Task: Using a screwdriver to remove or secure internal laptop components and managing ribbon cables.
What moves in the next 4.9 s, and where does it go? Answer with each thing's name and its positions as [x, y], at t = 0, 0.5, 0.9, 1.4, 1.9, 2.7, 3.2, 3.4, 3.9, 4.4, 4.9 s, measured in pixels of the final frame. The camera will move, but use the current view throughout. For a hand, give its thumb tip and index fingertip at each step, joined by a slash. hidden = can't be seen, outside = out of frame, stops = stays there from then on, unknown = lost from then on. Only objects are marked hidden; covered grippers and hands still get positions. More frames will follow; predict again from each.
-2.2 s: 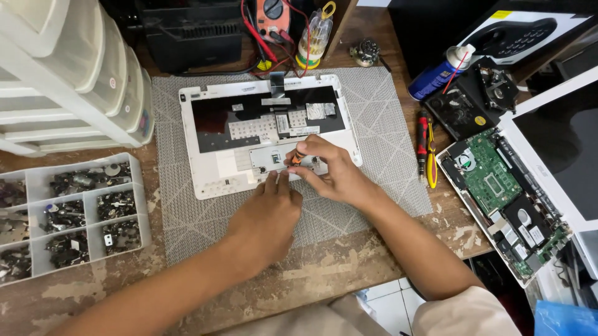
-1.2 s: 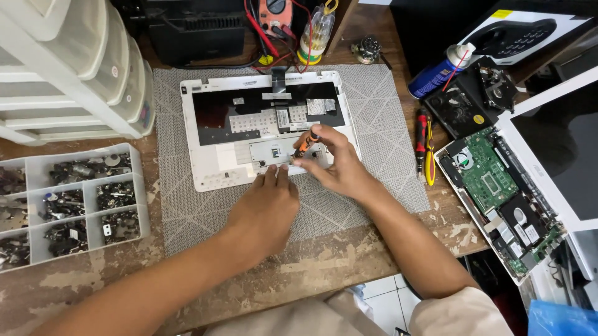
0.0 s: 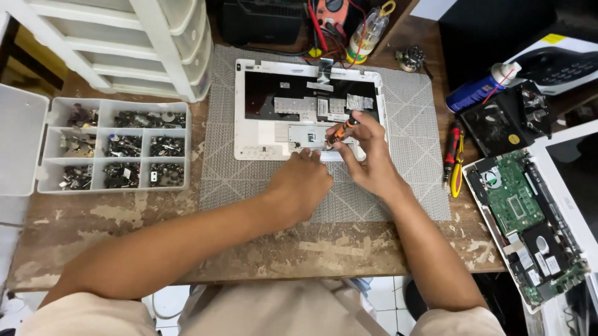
left hand: [297, 191]/[308, 184] [297, 192]/[307, 184] [297, 193]/[306, 185] [300, 192]/[308, 182] [299, 199]/[306, 183] [305, 207]/[311, 180] [303, 206]/[309, 180] stops
right hand: [337, 145]/[355, 112] [338, 146]/[359, 110] [343, 146]/[362, 115] [338, 147]/[361, 117] [342, 144]/[364, 114] [346, 142]/[369, 115] [347, 144]/[369, 114] [341, 146]/[365, 118] [343, 145]/[365, 116] [342, 146]/[369, 115] [339, 147]/[360, 121]

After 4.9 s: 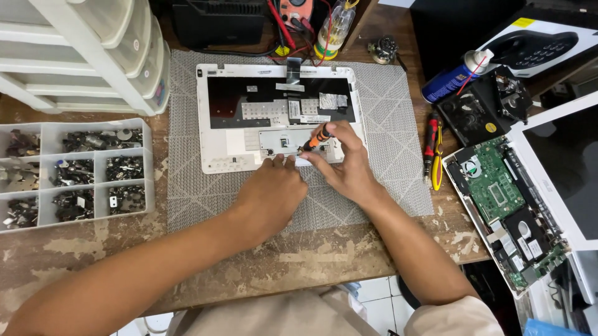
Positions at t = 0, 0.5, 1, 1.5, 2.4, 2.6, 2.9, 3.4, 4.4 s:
left hand: [277, 215]/[283, 191] [276, 212]/[281, 190] [274, 214]/[280, 190] [275, 213]/[281, 191] [276, 218]/[279, 191] [276, 217]/[281, 190] [278, 217]/[281, 190] [282, 213]/[286, 189] [263, 167]/[281, 160]
right hand: [312, 153]/[329, 125] [312, 150]/[327, 122] [312, 148]/[331, 117] [312, 152]/[334, 119] [316, 152]/[336, 125] [313, 154]/[329, 124] [318, 149]/[338, 120] [320, 147]/[340, 116] [314, 152]/[332, 125]

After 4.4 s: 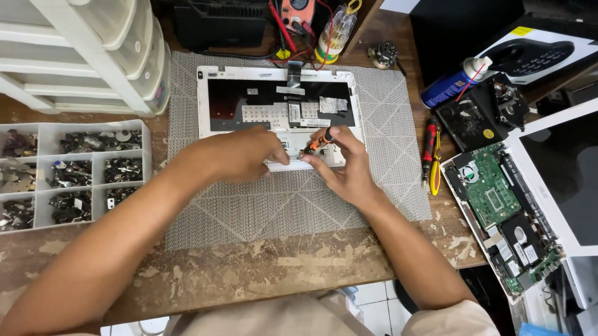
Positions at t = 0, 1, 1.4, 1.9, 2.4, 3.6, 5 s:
orange and black precision screwdriver: [317, 144] [317, 142] [317, 143] [319, 140] [342, 124] [345, 125] [353, 122]
left hand: [265, 171]/[282, 165] [262, 166]/[283, 167] [265, 165]/[285, 165] [266, 167]/[286, 166] [286, 158]/[293, 147] [297, 155]/[303, 152] [246, 104]/[252, 108]
right hand: [315, 156]/[334, 130] [316, 154]/[334, 127] [313, 154]/[332, 127] [321, 154]/[339, 123] [335, 134]/[380, 97] [340, 132]/[380, 97] [347, 129]/[386, 97]

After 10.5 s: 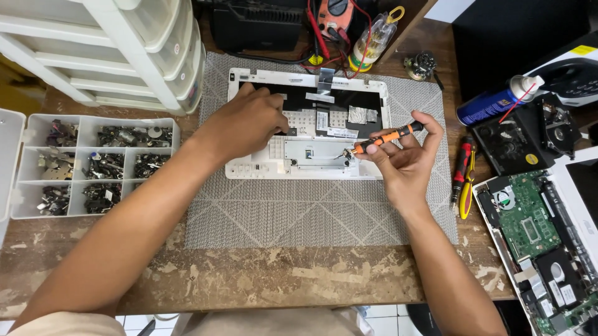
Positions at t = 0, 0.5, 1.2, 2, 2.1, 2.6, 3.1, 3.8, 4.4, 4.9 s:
left hand: [273, 129]/[277, 133] [275, 127]/[276, 132] [275, 125]/[276, 130] [272, 127]/[286, 135] [271, 127]/[287, 134] [271, 127]/[288, 130] [270, 125]/[286, 129] [270, 127]/[281, 132] [307, 172]/[304, 164] [309, 167]/[300, 169]
right hand: [372, 147]/[416, 114] [373, 148]/[416, 114] [371, 148]/[415, 115] [372, 148]/[415, 115] [372, 148]/[415, 114] [371, 148]/[415, 115] [372, 148]/[415, 115] [370, 148]/[414, 115] [378, 143]/[438, 102] [386, 142]/[422, 104]

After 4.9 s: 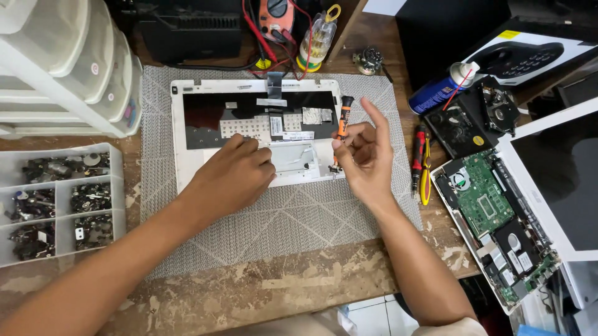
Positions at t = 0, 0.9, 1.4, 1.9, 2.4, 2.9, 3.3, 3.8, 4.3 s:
orange and black precision screwdriver: [341, 131] [358, 131] [357, 137] stops
left hand: [266, 176]/[259, 179] [270, 176]/[257, 179] [270, 173]/[271, 170] [273, 175]/[275, 156] [273, 176]/[273, 159] [274, 176]/[272, 160] stops
right hand: [340, 142]/[368, 102] [357, 140]/[357, 116] [331, 144]/[326, 127] [304, 162]/[298, 160] [298, 162]/[295, 161] [295, 161]/[293, 161] [294, 160]/[293, 160] [292, 160]/[290, 159] [294, 160]/[288, 156]

